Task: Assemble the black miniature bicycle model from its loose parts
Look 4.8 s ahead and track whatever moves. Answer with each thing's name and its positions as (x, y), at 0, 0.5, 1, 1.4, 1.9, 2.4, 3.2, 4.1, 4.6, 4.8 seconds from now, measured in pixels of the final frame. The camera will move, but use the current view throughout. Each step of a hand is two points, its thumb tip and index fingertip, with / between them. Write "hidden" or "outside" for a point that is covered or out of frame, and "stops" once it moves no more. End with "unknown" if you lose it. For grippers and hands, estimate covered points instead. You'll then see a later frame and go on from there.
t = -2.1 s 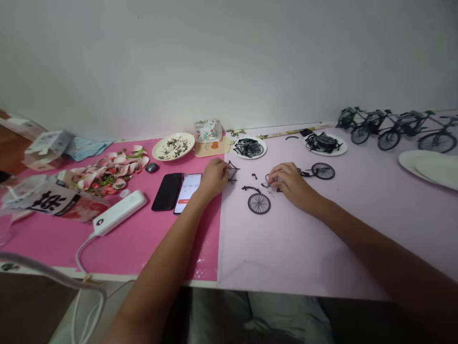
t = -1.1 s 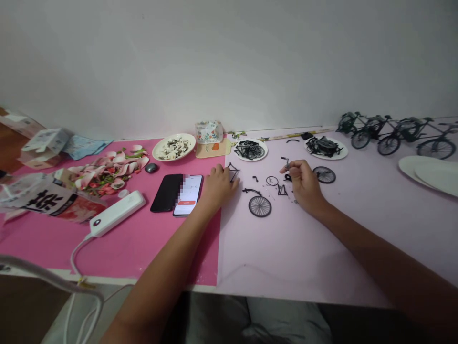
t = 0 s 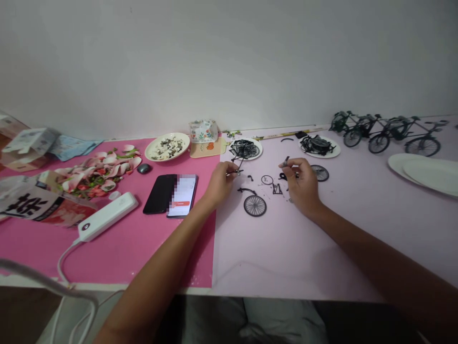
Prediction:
black miniature bicycle frame: (237, 164) (257, 168) (254, 167) (255, 166) (258, 166) (259, 168) (263, 180) (267, 189) stops
left hand: (232, 174)/(236, 171) (251, 183)/(258, 177) (259, 195)/(261, 181) (266, 189)/(262, 185) (261, 191)/(255, 190) (261, 191)/(254, 192) (250, 179)/(251, 196) (252, 183)/(263, 201) (252, 187)/(261, 202) (253, 188)/(261, 202)
right hand: (283, 166)/(285, 166) (264, 183)/(262, 182) (263, 185)/(262, 183) (264, 185)/(262, 186) (262, 187)/(261, 184) (259, 192)/(262, 191) (273, 174)/(272, 173) (265, 215)/(255, 177) (262, 213)/(257, 182) (262, 213)/(256, 182)

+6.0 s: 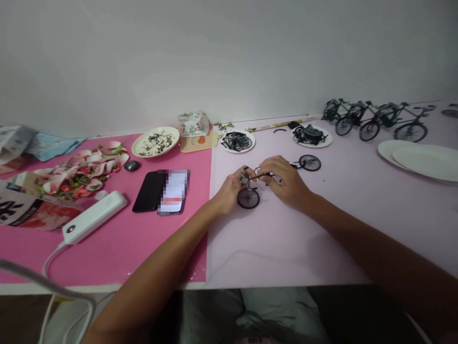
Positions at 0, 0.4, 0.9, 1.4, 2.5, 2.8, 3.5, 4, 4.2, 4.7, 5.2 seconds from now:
black miniature bicycle frame: (260, 176) (260, 177) (264, 173) (258, 174) (238, 152) (229, 156) (225, 155) (225, 158) (225, 158) (227, 158) (234, 159)
black miniature rear fork piece: hidden hidden hidden hidden (280, 170) (280, 170) (280, 170) (280, 170) (279, 169) (268, 164) (251, 174)
left hand: (233, 173)/(254, 184) (232, 171)/(252, 181) (252, 174)/(247, 184) (252, 178)/(245, 184) (228, 157)/(234, 160) (240, 160)/(240, 164) (234, 166)/(238, 168) (235, 167)/(238, 169) (236, 167)/(238, 171) (238, 167)/(241, 173) (245, 171)/(246, 175)
right hand: (259, 179)/(257, 180) (258, 178)/(255, 181) (264, 174)/(260, 176) (260, 176)/(257, 177) (286, 152)/(279, 154) (287, 157)/(278, 161) (285, 155)/(275, 156) (279, 166)/(279, 168) (278, 164)/(279, 167) (269, 166)/(265, 166) (259, 176)/(250, 173)

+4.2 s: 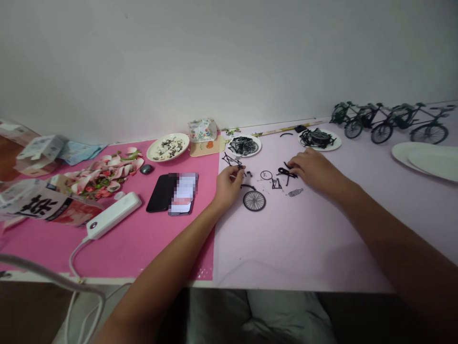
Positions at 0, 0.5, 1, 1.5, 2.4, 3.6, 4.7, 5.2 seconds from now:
black miniature bicycle frame: (232, 161) (234, 162) (241, 163) (244, 161) (235, 162) (237, 162) (248, 168) (248, 166)
black miniature rear fork piece: (286, 172) (274, 167) (257, 176) (258, 176) (246, 173) (247, 177) (257, 175) (255, 174)
left hand: (243, 170)/(245, 174) (245, 170)/(248, 176) (251, 174)/(253, 178) (252, 179)/(258, 175) (245, 170)/(248, 171) (248, 168)/(249, 172) (266, 179)/(264, 172) (265, 176)/(265, 175)
right hand: (285, 167)/(286, 170) (276, 169)/(272, 169) (265, 178)/(256, 175) (265, 178)/(260, 171) (272, 172)/(266, 171) (260, 178)/(258, 179) (265, 174)/(262, 177) (266, 178)/(263, 179)

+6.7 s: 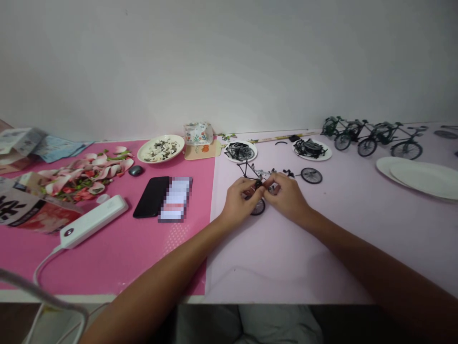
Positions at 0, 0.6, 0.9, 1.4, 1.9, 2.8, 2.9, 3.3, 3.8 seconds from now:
black miniature bicycle frame: (248, 171) (244, 171) (243, 171) (241, 171) (246, 170) (255, 174) (250, 174) (225, 159) (244, 166)
black miniature rear fork piece: (258, 184) (258, 184) (259, 184) (257, 183) (255, 183) (239, 180) (234, 175) (215, 166) (232, 175)
left hand: (262, 189)/(261, 194) (267, 188)/(265, 188) (268, 189)/(266, 188) (260, 188)/(262, 182) (259, 189)/(260, 183) (247, 178)/(247, 172) (241, 173)/(241, 168) (222, 161)/(220, 159) (240, 174)/(239, 172)
right hand: (264, 189)/(266, 190) (262, 188)/(262, 188) (262, 188)/(261, 187) (263, 183)/(260, 182) (260, 183)/(262, 184) (259, 181)/(258, 185) (262, 178)/(262, 184) (267, 177)/(266, 179) (261, 185)/(258, 184)

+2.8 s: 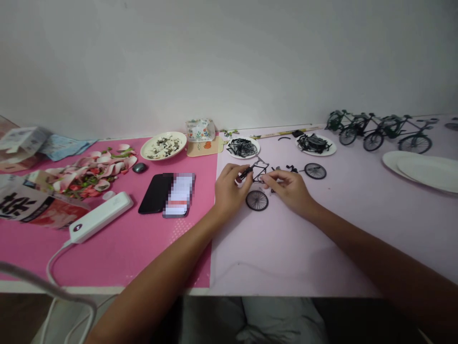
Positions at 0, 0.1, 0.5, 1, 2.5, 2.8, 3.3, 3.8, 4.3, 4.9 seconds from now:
black miniature bicycle frame: (258, 170) (253, 169) (228, 155) (247, 162) (250, 169) (249, 168) (254, 172) (256, 175) stops
black miniature rear fork piece: (242, 176) (237, 171) (218, 162) (235, 171) (241, 178) (239, 177) (247, 181) (253, 185) stops
left hand: (250, 174)/(250, 167) (244, 169)/(244, 163) (225, 157)/(223, 155) (243, 170)/(242, 168) (250, 177)/(250, 171) (247, 175)/(248, 169) (257, 180)/(257, 174) (265, 184)/(265, 177) stops
right hand: (262, 177)/(262, 181) (266, 174)/(266, 179) (270, 173)/(269, 175) (264, 181)/(261, 180) (258, 183)/(257, 185) (263, 178)/(261, 181) (270, 171)/(268, 174) (266, 174)/(266, 177) stops

